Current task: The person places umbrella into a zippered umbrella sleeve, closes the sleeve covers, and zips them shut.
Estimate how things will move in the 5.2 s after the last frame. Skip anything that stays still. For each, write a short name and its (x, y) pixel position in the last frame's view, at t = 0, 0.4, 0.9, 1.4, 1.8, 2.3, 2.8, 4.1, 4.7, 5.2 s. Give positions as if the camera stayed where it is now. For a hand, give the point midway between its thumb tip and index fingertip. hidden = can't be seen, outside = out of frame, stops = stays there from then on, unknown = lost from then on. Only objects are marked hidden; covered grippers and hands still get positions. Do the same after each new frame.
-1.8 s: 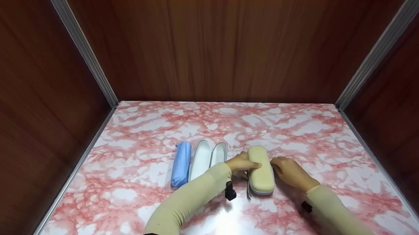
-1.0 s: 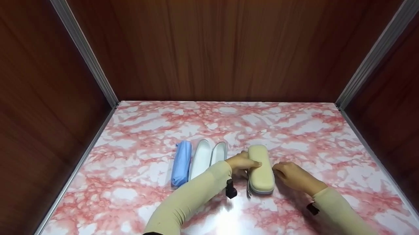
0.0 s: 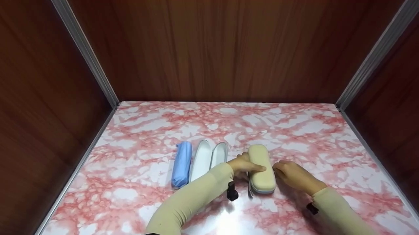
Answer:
right hand: (276, 169) (278, 173) (281, 182) (280, 191) (279, 194) (275, 196) (273, 197) (273, 161) (269, 157) (268, 158)

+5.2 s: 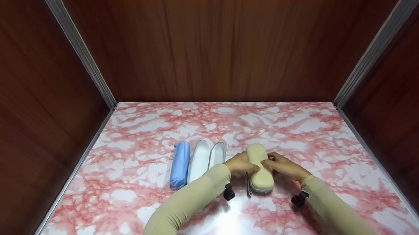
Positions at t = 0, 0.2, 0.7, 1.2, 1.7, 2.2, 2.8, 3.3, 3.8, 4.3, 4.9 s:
left hand: (261, 163) (259, 163) (256, 173) (270, 188) (273, 192) (273, 192) (273, 193) (270, 196) (267, 195) (262, 193) (260, 192)

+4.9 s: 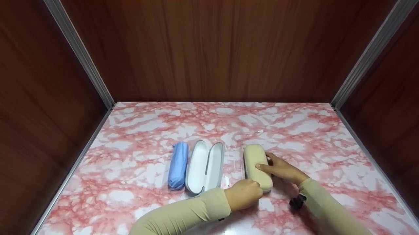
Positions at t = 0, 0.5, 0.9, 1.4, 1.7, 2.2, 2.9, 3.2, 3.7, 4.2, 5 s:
left hand: (258, 193) (257, 192) (252, 188) (250, 183) (250, 182) (249, 182) (248, 184) (247, 185) (245, 183) (235, 174) (208, 162)

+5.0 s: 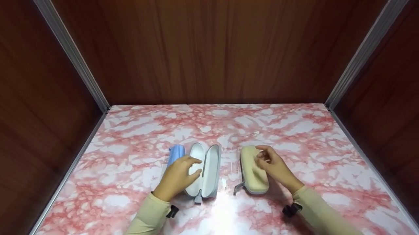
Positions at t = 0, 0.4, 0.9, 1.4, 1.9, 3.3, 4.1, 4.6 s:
left hand: (205, 165) (195, 162) (194, 166) (193, 166) (192, 168) (177, 158) stops
right hand: (258, 152) (245, 152) (228, 157) (224, 158) (218, 161) stops

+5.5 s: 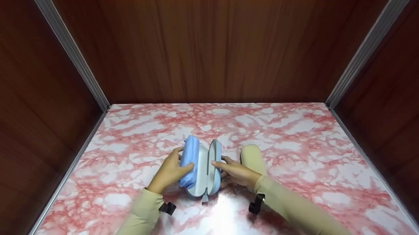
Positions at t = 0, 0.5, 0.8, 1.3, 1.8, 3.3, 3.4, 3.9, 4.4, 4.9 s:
folded blue umbrella: (189, 162) (197, 166) (198, 168) (197, 169) (196, 169) (189, 170) (189, 170) hidden hidden hidden
light blue zippered umbrella case: (206, 169) (205, 169) (204, 169) (204, 169) (204, 169) (198, 168) stops
left hand: (191, 153) (200, 157) (202, 159) (202, 160) (198, 162) (196, 161) (195, 161) (194, 160) (198, 160) (201, 161)
right hand: (218, 157) (217, 157) (218, 157) (219, 157) (220, 157) (207, 168) (207, 168) (203, 169) stops

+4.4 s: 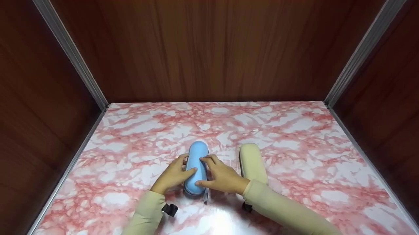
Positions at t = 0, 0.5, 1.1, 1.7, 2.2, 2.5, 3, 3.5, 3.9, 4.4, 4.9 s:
right hand: (201, 168) (200, 169) (205, 164) (210, 148) (208, 143) (210, 147) (211, 149) (213, 144) (210, 142) (209, 140) (207, 138)

